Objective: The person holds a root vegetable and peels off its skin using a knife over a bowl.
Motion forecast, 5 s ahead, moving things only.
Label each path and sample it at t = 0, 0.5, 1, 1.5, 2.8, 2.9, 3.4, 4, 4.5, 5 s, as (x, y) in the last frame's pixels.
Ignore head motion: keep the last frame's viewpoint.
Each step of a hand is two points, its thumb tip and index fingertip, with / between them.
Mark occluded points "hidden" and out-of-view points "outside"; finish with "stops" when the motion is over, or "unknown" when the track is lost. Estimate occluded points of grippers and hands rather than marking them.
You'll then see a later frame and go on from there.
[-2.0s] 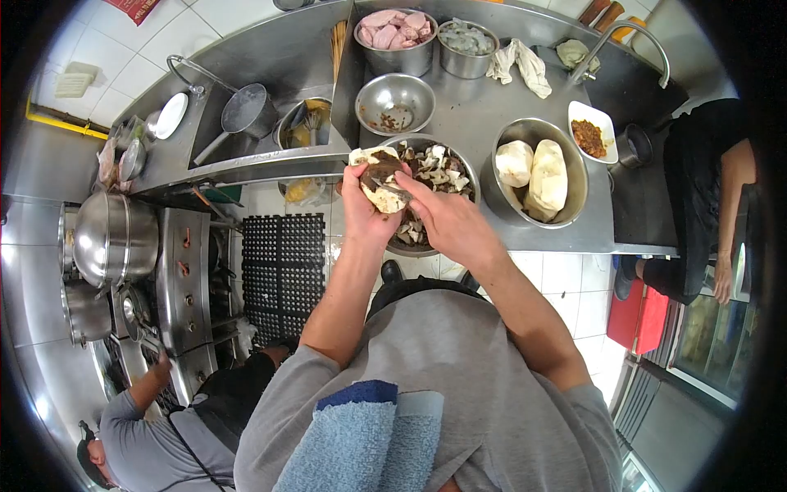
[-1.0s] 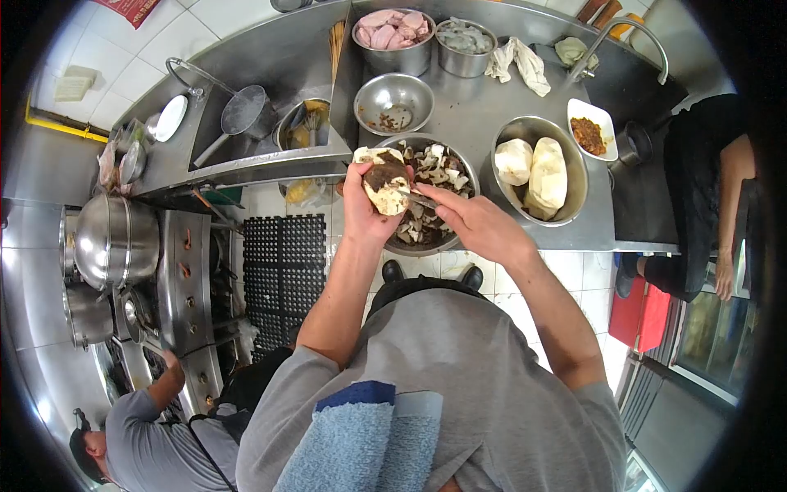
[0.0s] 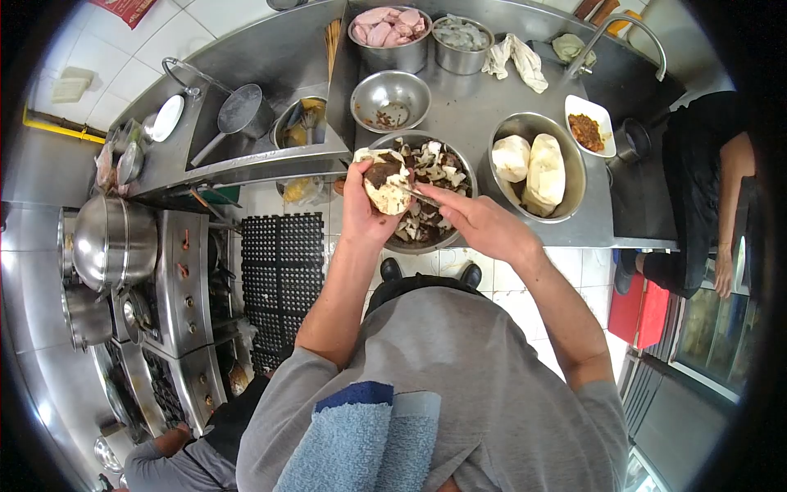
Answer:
partly peeled root vegetable: (385, 180) (383, 182) (389, 187) (390, 183) (395, 187) (395, 182) (400, 191) (393, 172) (381, 163) (373, 162)
white-handled knife: (422, 197) (417, 186) (426, 202) (431, 193) (430, 199) (434, 197) (454, 198) (426, 204) (427, 200) (418, 191)
left hand: (366, 162)/(392, 156) (357, 166)/(381, 156) (370, 168)/(399, 163) (365, 168)/(387, 157) (381, 164)/(402, 164) (381, 160)/(405, 159) (391, 163)/(414, 167) (374, 155)/(401, 145) (373, 163)/(376, 131) (365, 157)/(370, 138)
right hand: (441, 211)/(421, 181) (430, 204)/(413, 176) (441, 211)/(422, 181) (438, 206)/(424, 183) (439, 213)/(419, 188) (444, 208)/(423, 181) (451, 179)/(427, 170) (440, 217)/(420, 190) (447, 217)/(424, 191) (439, 214)/(423, 179)

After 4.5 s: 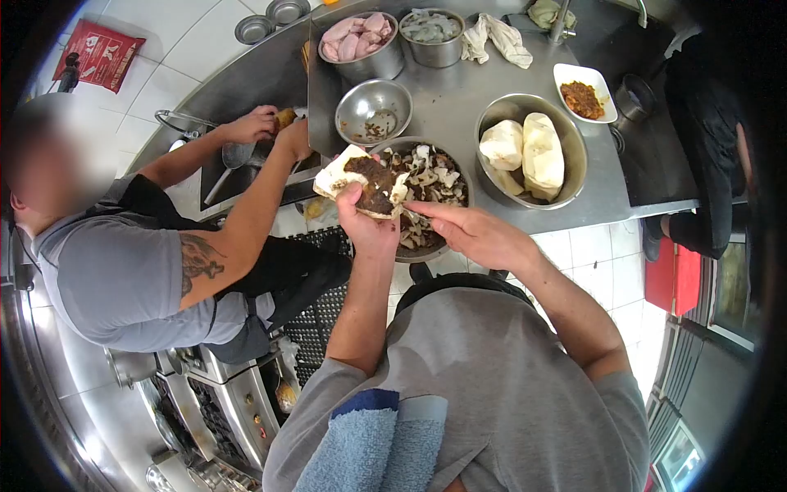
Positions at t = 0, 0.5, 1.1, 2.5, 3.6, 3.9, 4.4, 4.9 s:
partly peeled root vegetable: (363, 182) (358, 182) (366, 193) (377, 199) (389, 193) (385, 190) (388, 191) (380, 188)
white-handled knife: (412, 212) (403, 203) (412, 208) (415, 223) (420, 181) (409, 210) (400, 188) (414, 186)
left hand: (354, 185)/(353, 152) (347, 179)/(351, 159) (357, 184)/(367, 172) (359, 180)/(371, 174) (364, 173)/(380, 167) (362, 171)/(369, 165) (363, 176)/(382, 167) (353, 175)/(375, 160)
right hand: (434, 225)/(408, 203) (429, 223)/(406, 191) (429, 221)/(409, 197) (430, 232)/(412, 202) (430, 187)/(426, 178) (425, 214)/(416, 184) (413, 199)/(411, 185) (427, 195)/(416, 172)

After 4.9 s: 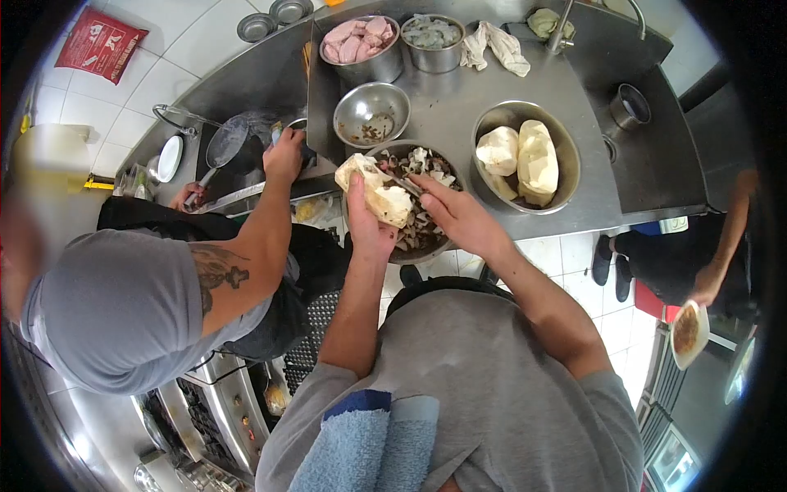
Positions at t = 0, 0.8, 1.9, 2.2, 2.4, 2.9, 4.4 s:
white-handled knife: (411, 188) (405, 193) (425, 195) (418, 199) (406, 208) (404, 209) (413, 207)
left hand: (351, 175)/(373, 161) (373, 181)/(340, 169) (340, 178)/(373, 166) (344, 185)/(375, 171) (351, 185)/(376, 171) (352, 182)/(359, 169) (355, 180)/(348, 175)
right hand: (424, 197)/(414, 174) (415, 199)/(403, 168) (433, 203)/(435, 172) (428, 203)/(426, 168) (422, 214)/(409, 177) (417, 220)/(404, 189) (428, 218)/(414, 193)

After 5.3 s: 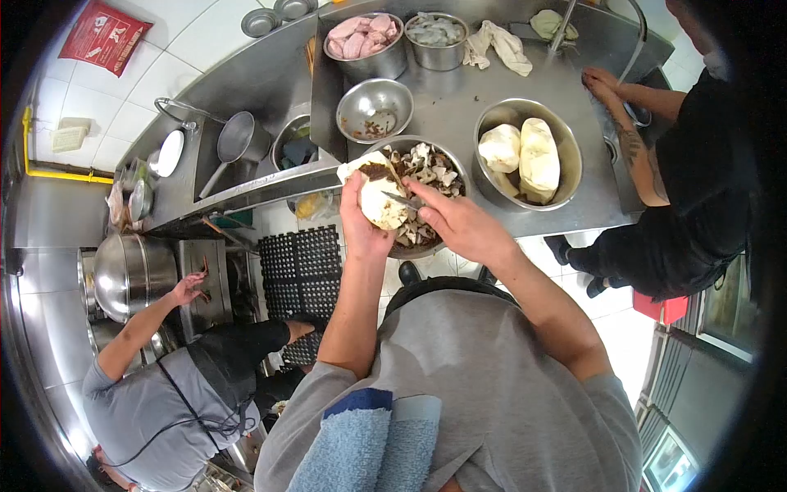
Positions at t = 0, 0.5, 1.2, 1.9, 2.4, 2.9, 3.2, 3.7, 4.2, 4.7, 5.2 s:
partly peeled root vegetable: (378, 191) (385, 193) (382, 194) (378, 193) (377, 194) (377, 192) (378, 195) (392, 205) (373, 203) (377, 202) (385, 207)
white-handled knife: (407, 202) (417, 185) (412, 203) (426, 181) (412, 197) (422, 188) (418, 201) (411, 175) (414, 185) (403, 210) (405, 192)
left hand: (354, 173)/(376, 162) (366, 176)/(389, 164) (366, 178)/(388, 168) (358, 178)/(381, 167) (360, 181)/(375, 170) (356, 180)/(375, 166) (357, 179)/(380, 167) (372, 186)/(394, 176) (335, 184)/(376, 171) (347, 178)/(381, 167) (352, 183)/(384, 175)
right hand: (423, 213)/(409, 181) (423, 190)/(414, 184) (427, 211)/(408, 180) (432, 187)/(425, 172) (425, 204)/(412, 181) (430, 198)/(422, 179) (433, 206)/(415, 177) (416, 174)/(406, 158) (431, 191)/(441, 191) (415, 216)/(399, 189) (411, 193)/(397, 178)

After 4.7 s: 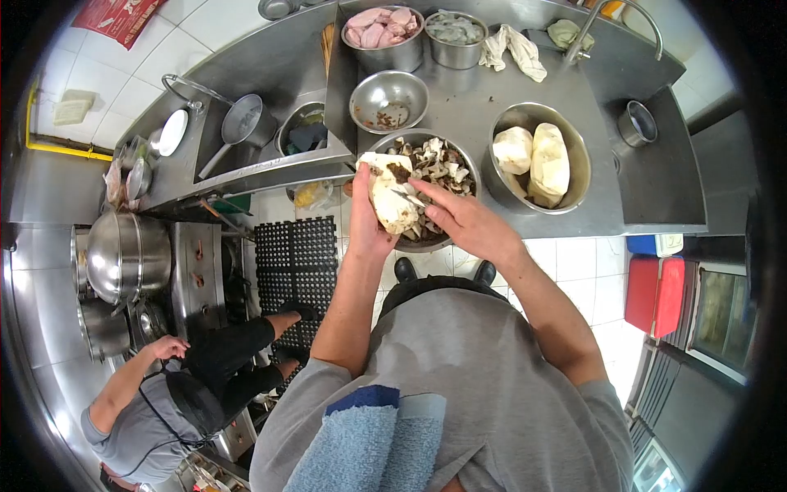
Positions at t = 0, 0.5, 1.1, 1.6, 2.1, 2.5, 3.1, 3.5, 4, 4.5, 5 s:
partly peeled root vegetable: (390, 192) (396, 198) (393, 195) (399, 194) (387, 183) (399, 193) (381, 179) (384, 164) (388, 159) (386, 161) (381, 162)
white-handled knife: (417, 202) (419, 184) (423, 192) (415, 168) (435, 178) (418, 140) (426, 177) (407, 189) (413, 184) (406, 176) (416, 192)
left hand: (361, 165)/(396, 157) (365, 171)/(397, 165) (366, 168)/(399, 163) (370, 172)/(398, 162) (347, 180)/(379, 153) (364, 174)/(414, 167) (352, 180)/(390, 157) (360, 158)/(393, 144) (366, 151)/(395, 142) (354, 153)/(391, 140) (354, 156)/(384, 140)
right hand: (429, 208)/(414, 180) (425, 185)/(411, 169) (434, 199)/(415, 171) (424, 173)/(415, 152) (420, 186)/(427, 160) (420, 166)/(413, 139) (439, 186)/(435, 172) (423, 206)/(405, 177) (427, 197)/(407, 170) (416, 182)/(402, 175) (431, 198)/(417, 171)

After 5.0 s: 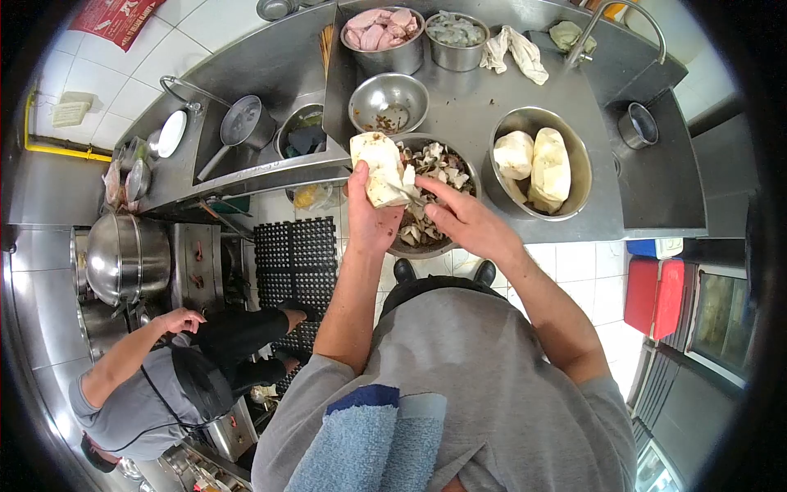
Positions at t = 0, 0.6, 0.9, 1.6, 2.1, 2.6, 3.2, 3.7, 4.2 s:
partly peeled root vegetable: (380, 169) (371, 172) (376, 181) (375, 186) (368, 187) (370, 185) (373, 181) (369, 183) (368, 177)
white-handled knife: (416, 199) (450, 200) (439, 190) (411, 208) (422, 218) (422, 219) (431, 208) (420, 212) (415, 192)
left hand: (353, 163)/(383, 146) (334, 171)/(370, 152) (346, 173)/(376, 155) (347, 176)/(376, 159) (346, 180)/(368, 158) (350, 180)/(368, 153) (342, 172)/(367, 153) (358, 185)/(366, 142) (333, 169)/(362, 147)
right hand: (431, 206)/(417, 179) (447, 187)/(433, 193) (444, 196)/(450, 196) (424, 218)/(408, 190) (438, 230)/(421, 202) (439, 231)/(417, 206) (434, 207)/(417, 189) (441, 223)/(417, 203) (429, 203)/(414, 172)

